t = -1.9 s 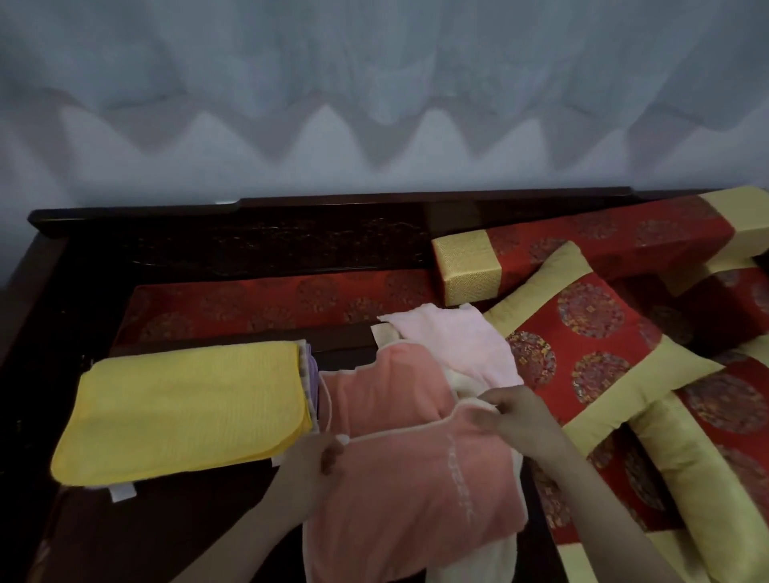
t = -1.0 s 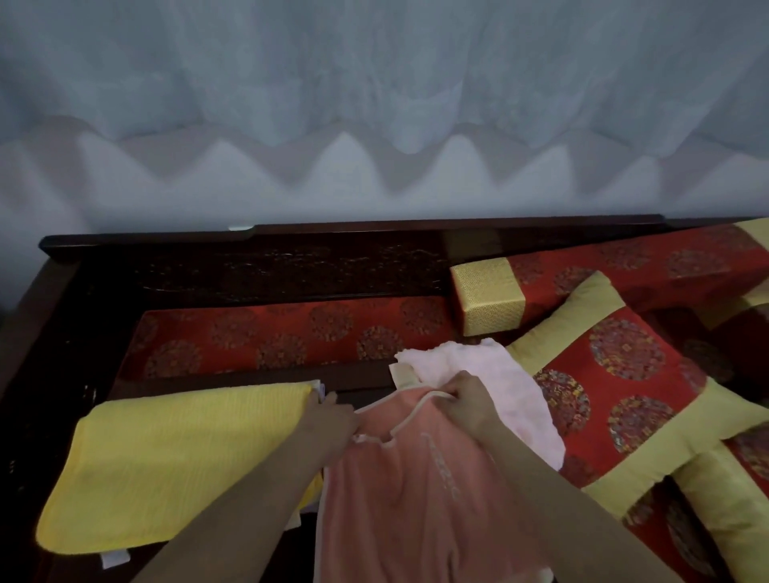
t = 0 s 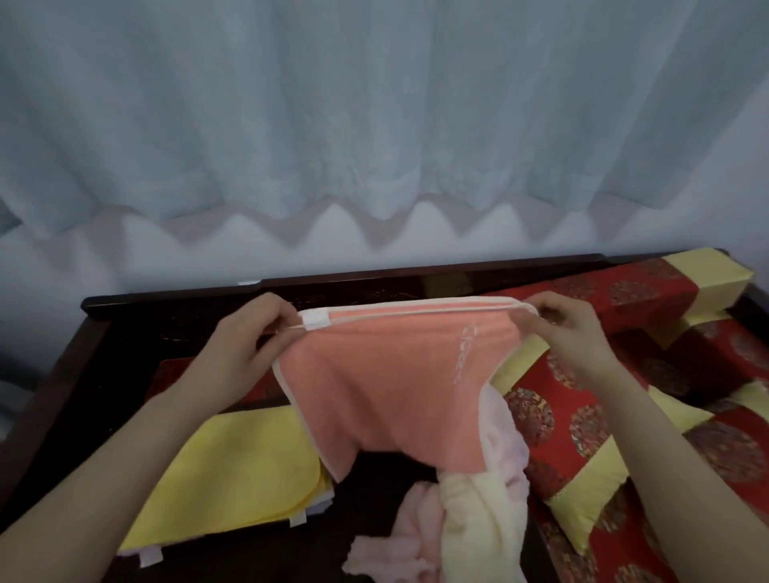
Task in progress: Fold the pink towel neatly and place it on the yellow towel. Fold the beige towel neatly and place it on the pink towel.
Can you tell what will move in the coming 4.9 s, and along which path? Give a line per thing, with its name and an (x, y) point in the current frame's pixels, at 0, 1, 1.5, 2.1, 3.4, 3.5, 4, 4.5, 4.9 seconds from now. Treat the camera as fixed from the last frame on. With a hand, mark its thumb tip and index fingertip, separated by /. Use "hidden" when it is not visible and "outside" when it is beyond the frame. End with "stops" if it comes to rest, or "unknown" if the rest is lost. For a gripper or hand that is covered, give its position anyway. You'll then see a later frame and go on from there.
salmon pink towel with white trim: (394, 382) outside outside (198, 543) (181, 467) (180, 468) (190, 492) stops
beige towel: (481, 527) (481, 527) (481, 527) (481, 527) (481, 527) (481, 527) (469, 527) (416, 554) (400, 545)
left hand: (305, 327)/(300, 326) outside outside (152, 483)/(155, 495) (129, 453)/(113, 446) (119, 460)/(100, 444) (348, 502)/(347, 489) (393, 513)/(391, 492) (348, 497)/(365, 460)
right hand: (514, 315)/(515, 316) (322, 296)/(332, 299) outside (342, 460)/(341, 468) (294, 420)/(307, 404) (303, 427)/(314, 406) (472, 474)/(489, 460) (422, 548)/(424, 543) (443, 502)/(439, 517)

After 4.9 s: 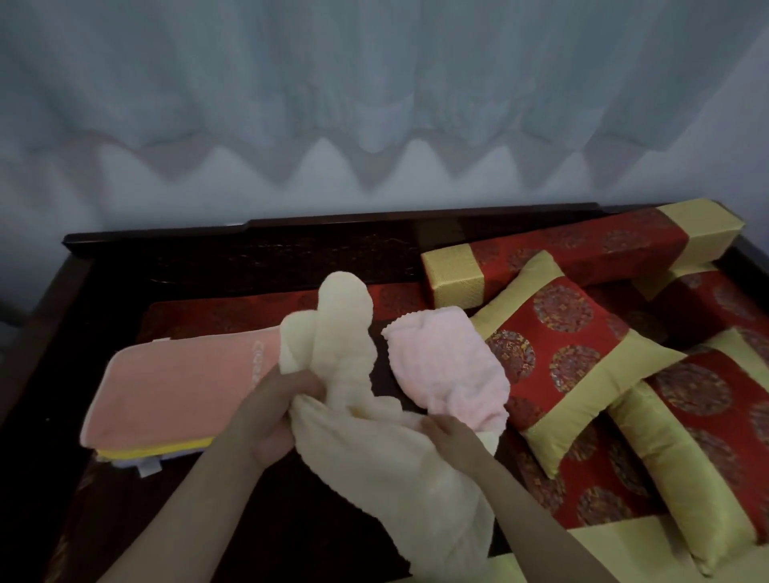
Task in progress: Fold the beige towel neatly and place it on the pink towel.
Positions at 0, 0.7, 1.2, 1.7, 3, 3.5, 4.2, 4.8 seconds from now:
beige towel: (379, 445) (338, 393) (341, 410) (342, 405) (339, 323) (369, 505) (367, 477) (368, 477)
left hand: (327, 395)/(345, 364) (262, 280)/(268, 294) (309, 350)/(295, 364) (266, 350)/(267, 379) (172, 285)/(178, 250) (232, 564)/(247, 554) (261, 444)/(266, 442) (322, 485)/(309, 483)
right hand: (423, 419)/(419, 434) (376, 312)/(349, 324) (373, 296)/(348, 302) (375, 387)/(356, 354) (520, 248)/(513, 226) (487, 500)/(481, 495) (447, 415)/(462, 420) (440, 435)/(455, 441)

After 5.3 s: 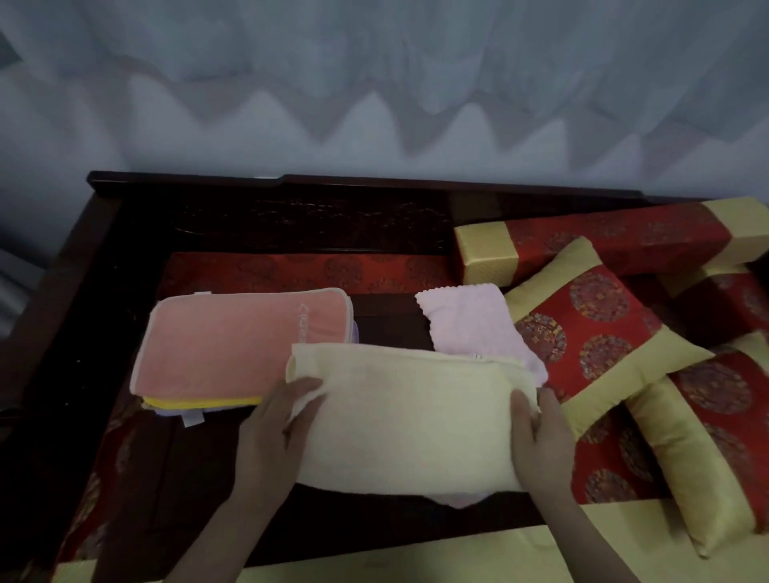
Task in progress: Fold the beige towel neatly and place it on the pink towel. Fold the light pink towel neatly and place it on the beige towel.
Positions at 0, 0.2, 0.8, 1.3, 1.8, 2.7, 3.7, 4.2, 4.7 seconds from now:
beige towel: (408, 418) (254, 371) (189, 335) (264, 361) stops
light pink scalloped towel: (475, 325) (475, 325) (475, 325) (475, 325) (443, 416) (436, 389) (327, 330) (320, 330) (336, 286)
left hand: (316, 402)/(321, 383) (231, 340)/(241, 328) (164, 346)/(158, 325) (272, 332)/(262, 306) (400, 408)/(381, 418) (421, 259)/(430, 254) (224, 364)/(214, 358) (197, 311)/(204, 301) (94, 157)/(92, 152)
right hand: (520, 394)/(523, 418) (478, 341)/(485, 361) (332, 340)/(350, 306) (458, 378)/(476, 358) (430, 457)/(429, 454) (457, 430)/(475, 434) (471, 345)/(468, 351) (435, 387)/(442, 373) (532, 340)/(529, 331)

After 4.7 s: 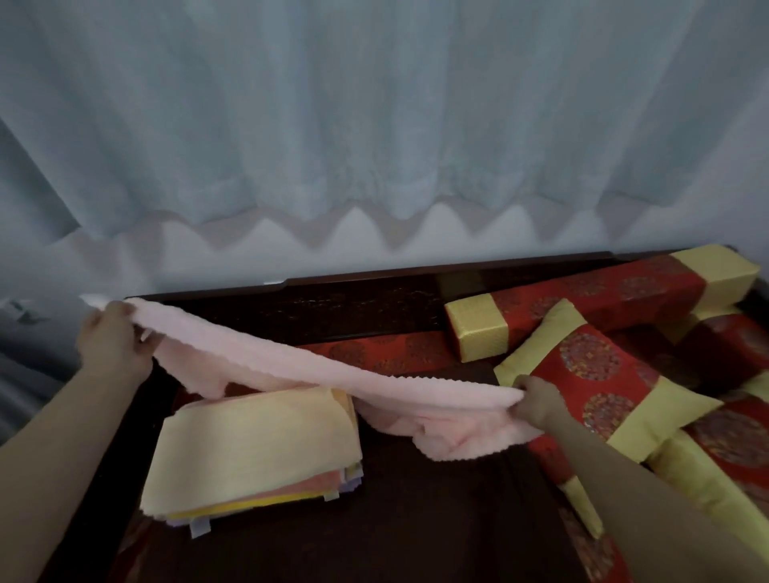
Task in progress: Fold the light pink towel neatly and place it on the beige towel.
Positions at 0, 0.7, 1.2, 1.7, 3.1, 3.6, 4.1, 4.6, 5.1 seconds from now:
light pink scalloped towel: (330, 379) (361, 428) (386, 459) (338, 449) (277, 465) (278, 371) (455, 274) (470, 490) (469, 449)
left hand: (132, 305)/(131, 303) (329, 325)/(334, 328) (361, 380)/(372, 385) (294, 405)/(302, 414) (204, 523)/(218, 514) (169, 346)/(176, 345) (318, 229)/(322, 239) (384, 511)/(374, 517) (399, 406)/(401, 409)
right hand: (516, 410)/(513, 402) (421, 396)/(404, 397) (383, 401)/(375, 390) (380, 454)/(393, 439) (274, 416)/(262, 408) (400, 298)/(404, 297) (559, 231)/(559, 246) (548, 514)/(555, 521) (514, 424)/(515, 428)

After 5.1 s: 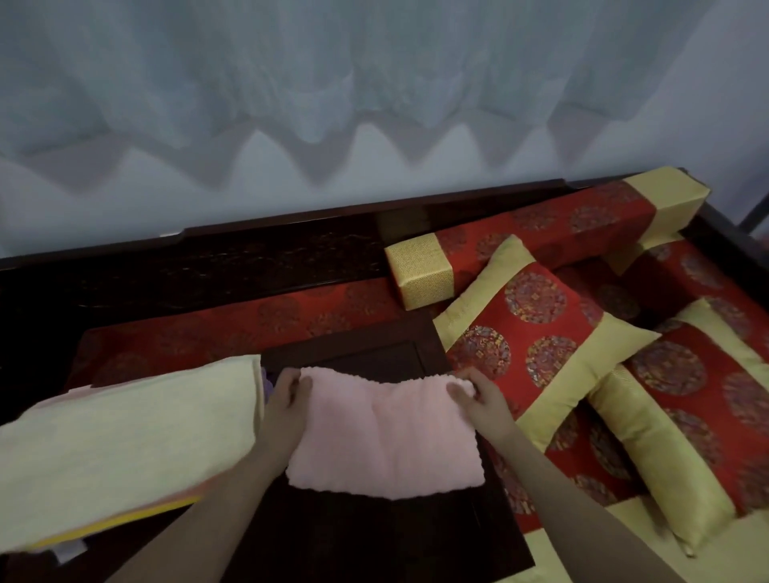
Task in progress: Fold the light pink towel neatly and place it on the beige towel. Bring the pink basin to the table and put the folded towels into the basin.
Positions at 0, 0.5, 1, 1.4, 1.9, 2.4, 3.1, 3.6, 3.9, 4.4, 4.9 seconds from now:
light pink scalloped towel: (384, 435) (384, 442) (389, 444) (384, 437) (379, 423) (218, 383) (124, 448) (193, 446) stops
left hand: (309, 382)/(314, 385) (285, 403)/(276, 402) (338, 395)/(324, 387) (319, 415)/(311, 425) (309, 395)/(288, 390) (89, 351)/(66, 359) (8, 452)/outside (237, 360)/(207, 302) (622, 443)/(596, 347) outside outside
right hand: (448, 387)/(449, 391) (464, 389)/(470, 395) (489, 430)/(480, 419) (486, 385)/(482, 403) (458, 394)/(466, 404) (327, 337)/(333, 333) (226, 396)/(236, 389) (423, 407)/(471, 351) outside unknown

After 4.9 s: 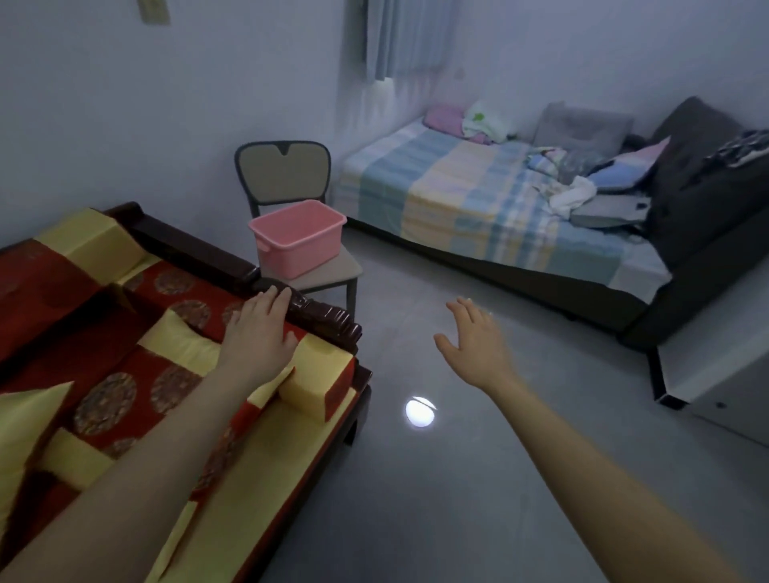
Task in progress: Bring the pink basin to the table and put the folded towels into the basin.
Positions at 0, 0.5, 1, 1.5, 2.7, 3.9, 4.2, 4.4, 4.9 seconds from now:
pink plastic basin: (298, 238) (298, 238) (298, 238) (298, 238) (247, 188) (392, 486) outside outside hidden
left hand: (290, 333)/(283, 289) (367, 230)/(356, 215) (344, 199)/(330, 191) (295, 201)/(281, 204) (223, 196)/(222, 202) (531, 536)/(534, 517) outside outside unknown
right hand: (437, 332)/(451, 301) (467, 219)/(471, 199) (415, 179)/(414, 168) (357, 180)/(356, 177) (255, 153)/(258, 153) (279, 441)/(289, 438) outside outside outside

